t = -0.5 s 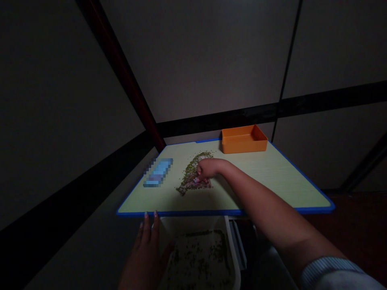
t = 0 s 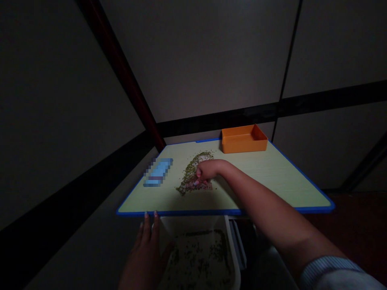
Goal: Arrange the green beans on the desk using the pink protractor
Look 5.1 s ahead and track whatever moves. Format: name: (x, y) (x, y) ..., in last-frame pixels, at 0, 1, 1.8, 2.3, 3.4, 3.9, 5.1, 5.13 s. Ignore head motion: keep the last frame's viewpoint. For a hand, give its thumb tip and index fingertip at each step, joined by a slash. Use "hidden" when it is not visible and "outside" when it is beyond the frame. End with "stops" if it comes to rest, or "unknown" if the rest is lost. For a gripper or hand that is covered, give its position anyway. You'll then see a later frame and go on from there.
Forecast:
pink protractor: (199, 184) (201, 194) (202, 196) (186, 183) (176, 169) (203, 178) (210, 183) (211, 182)
pile of green beans: (192, 172) (193, 174) (193, 173) (196, 168) (189, 185) (189, 175) (196, 171) (197, 171)
left hand: (169, 241)/(155, 218) (170, 241)/(155, 218) (172, 241)/(157, 217) (172, 241)/(157, 218) (180, 239)/(162, 217) (180, 236)/(164, 214) (177, 236)/(159, 213) (177, 236)/(159, 213)
right hand: (196, 187)/(204, 185) (203, 196)/(204, 194) (204, 195)/(206, 196) (187, 181)/(195, 185) (173, 169)/(187, 174) (200, 178)/(212, 183) (208, 180)/(218, 181) (209, 178)/(219, 179)

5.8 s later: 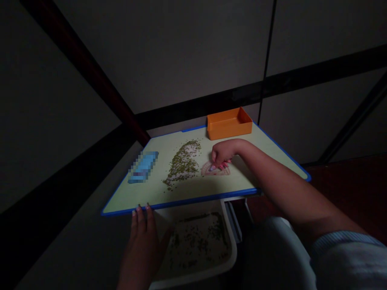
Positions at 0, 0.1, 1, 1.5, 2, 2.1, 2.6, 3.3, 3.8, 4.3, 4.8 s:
pink protractor: (215, 169) (214, 171) (210, 167) (204, 159) (204, 168) (204, 169) (207, 173) (208, 175) (208, 177) (214, 186) (209, 173)
right hand: (212, 172)/(221, 170) (211, 176)/(221, 173) (207, 164)/(214, 168) (199, 157)/(205, 159) (200, 164)/(207, 170) (202, 166)/(208, 170) (204, 172)/(212, 172) (206, 174)/(213, 176) (208, 174)/(213, 178) (212, 185)/(216, 186) (208, 172)/(216, 173)

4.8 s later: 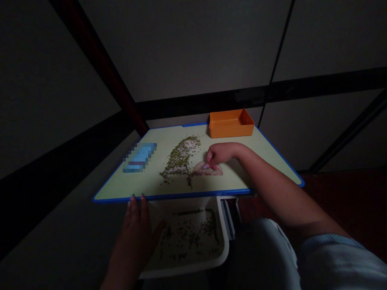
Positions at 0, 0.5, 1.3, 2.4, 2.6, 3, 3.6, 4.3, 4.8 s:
pink protractor: (207, 169) (209, 164) (223, 165) (220, 174) (220, 177) (220, 177) (220, 181) (220, 181) (219, 173)
left hand: (163, 218)/(142, 199) (163, 218)/(142, 199) (166, 220)/(144, 197) (170, 221)/(148, 197) stops
right hand: (206, 169)/(214, 170) (210, 162)/(213, 165) (227, 169)/(231, 166) (222, 177)/(228, 174) (221, 180)/(227, 177) (221, 180)/(226, 177) (222, 186)/(229, 181) (222, 185)/(230, 180) (222, 176)/(228, 175)

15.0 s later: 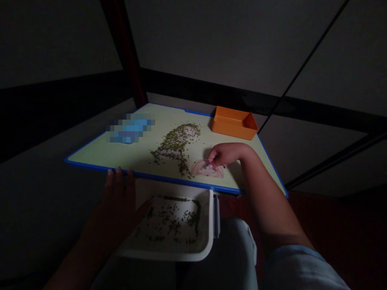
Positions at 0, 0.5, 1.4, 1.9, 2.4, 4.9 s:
right hand: (211, 170)/(216, 171) (209, 173)/(213, 175) (204, 174)/(212, 176) (204, 176)/(212, 177) (204, 175)/(212, 178) (210, 175)/(215, 176)

